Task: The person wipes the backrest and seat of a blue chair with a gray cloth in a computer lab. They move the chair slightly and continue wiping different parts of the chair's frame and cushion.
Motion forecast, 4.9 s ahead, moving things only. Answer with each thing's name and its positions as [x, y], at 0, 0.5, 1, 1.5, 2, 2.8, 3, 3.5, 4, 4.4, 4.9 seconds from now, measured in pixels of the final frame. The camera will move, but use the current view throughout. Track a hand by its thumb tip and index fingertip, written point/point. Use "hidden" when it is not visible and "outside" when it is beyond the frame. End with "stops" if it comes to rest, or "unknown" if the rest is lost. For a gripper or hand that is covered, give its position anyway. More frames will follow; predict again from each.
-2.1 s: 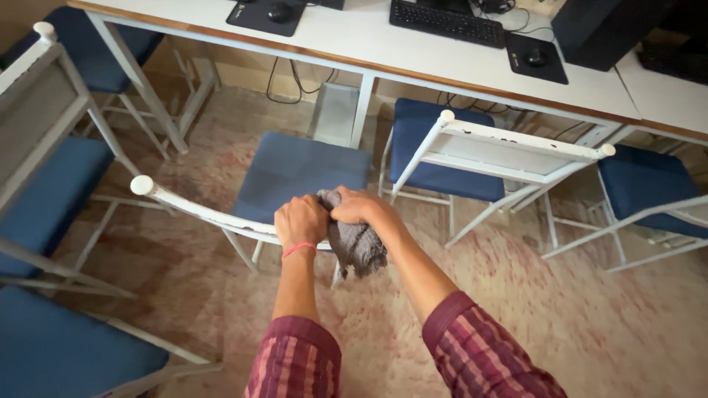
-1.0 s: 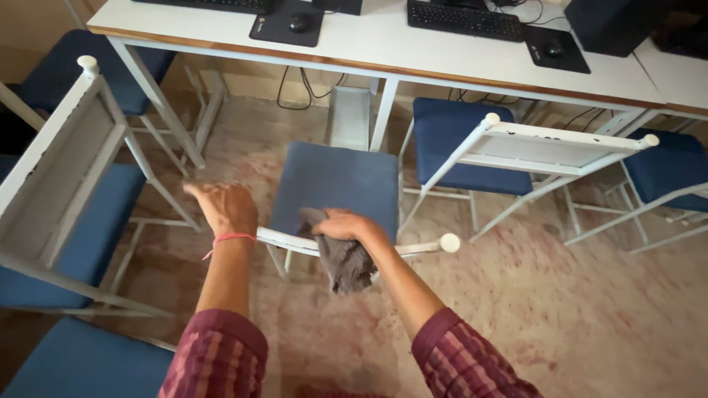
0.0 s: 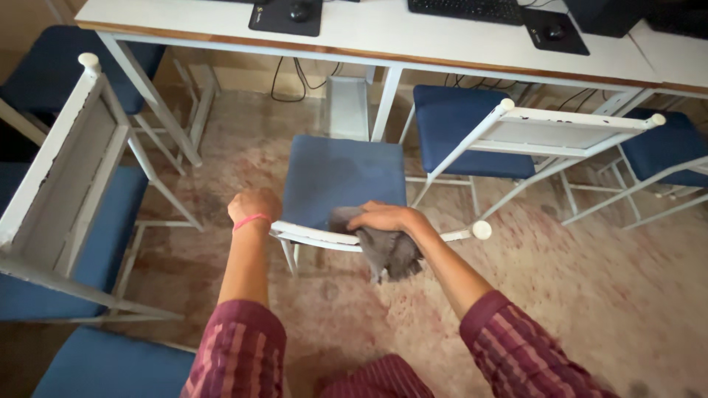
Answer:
gray cloth: [383, 245] [356, 254] [378, 260] [345, 265] [382, 279] [377, 291] [361, 288] [321, 282] [343, 287] [349, 280] [400, 286]
white metal chair with blue seat: [344, 195] [352, 196] [357, 201] stops
left hand: [268, 198]/[267, 200] [268, 223]/[265, 221] [273, 237]/[266, 236] [265, 239]/[261, 242] [273, 245]/[269, 243] [295, 240]/[288, 242] [297, 233]/[289, 240] [288, 222]/[279, 231] [311, 210]/[301, 220] [319, 221]/[308, 228] [355, 249]/[349, 261]
right hand: [351, 224]/[352, 212] [328, 229]/[329, 232] [351, 253]/[340, 241] [326, 251]/[316, 241] [355, 259]/[349, 243] [351, 275]/[350, 258] [340, 266]/[329, 251] [301, 266]/[298, 254] [320, 260]/[311, 246] [331, 266]/[332, 254] [381, 274]/[388, 265]

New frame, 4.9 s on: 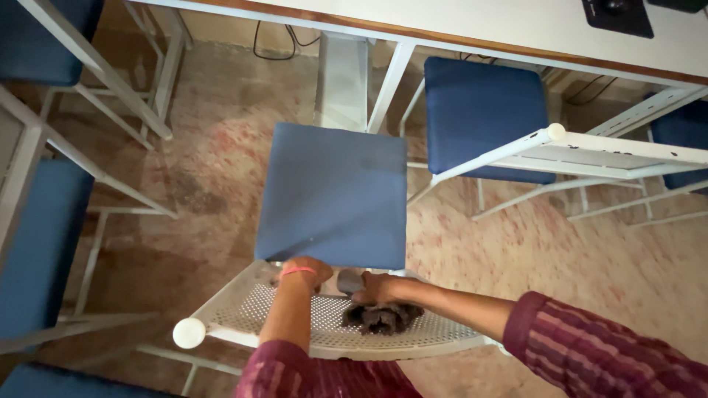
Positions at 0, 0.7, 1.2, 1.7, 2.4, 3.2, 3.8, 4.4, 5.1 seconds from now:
gray cloth: [376, 310] [416, 332] [427, 305] [404, 292] [419, 330] [369, 280] [295, 284] [267, 286] [363, 257]
left hand: [325, 270]/[318, 281] [343, 269]/[332, 267] [366, 284]/[359, 271] [371, 295]/[357, 287] [335, 264]/[331, 260] [267, 248]/[261, 244] [271, 229]/[265, 228] [267, 203]/[259, 195] [306, 208]/[290, 227]
right hand: [353, 299]/[365, 281] [376, 313]/[365, 281] [403, 296]/[399, 268] [389, 281]/[393, 270] [385, 309]/[384, 272] [351, 272]/[368, 256] [269, 270]/[270, 251] [258, 318]/[280, 268] [372, 295]/[377, 253]

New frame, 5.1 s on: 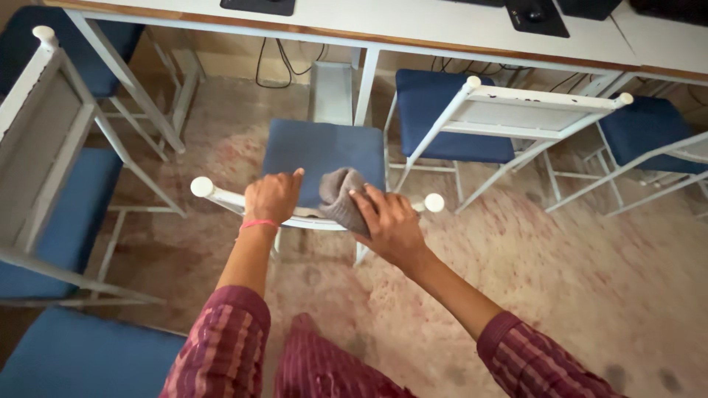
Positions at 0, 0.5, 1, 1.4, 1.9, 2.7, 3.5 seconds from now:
gray cloth: [344, 199] [348, 208] [294, 209] [307, 212] [371, 225] [394, 246] [348, 253]
white metal chair with blue seat: [323, 177] [306, 182] [303, 179] [301, 183] [298, 184] [319, 183] [319, 183]
left hand: [300, 175]/[287, 195] [270, 204]/[267, 210] [268, 213]/[266, 218] [272, 204]/[269, 210] [277, 200]/[271, 215] [301, 245]/[272, 222] [296, 259]/[299, 226]
right hand: [353, 235]/[354, 191] [350, 245]/[360, 201] [283, 243]/[294, 215] [327, 240]/[313, 228] [381, 245]/[379, 244] [410, 254]/[398, 231] [353, 266]/[346, 242]

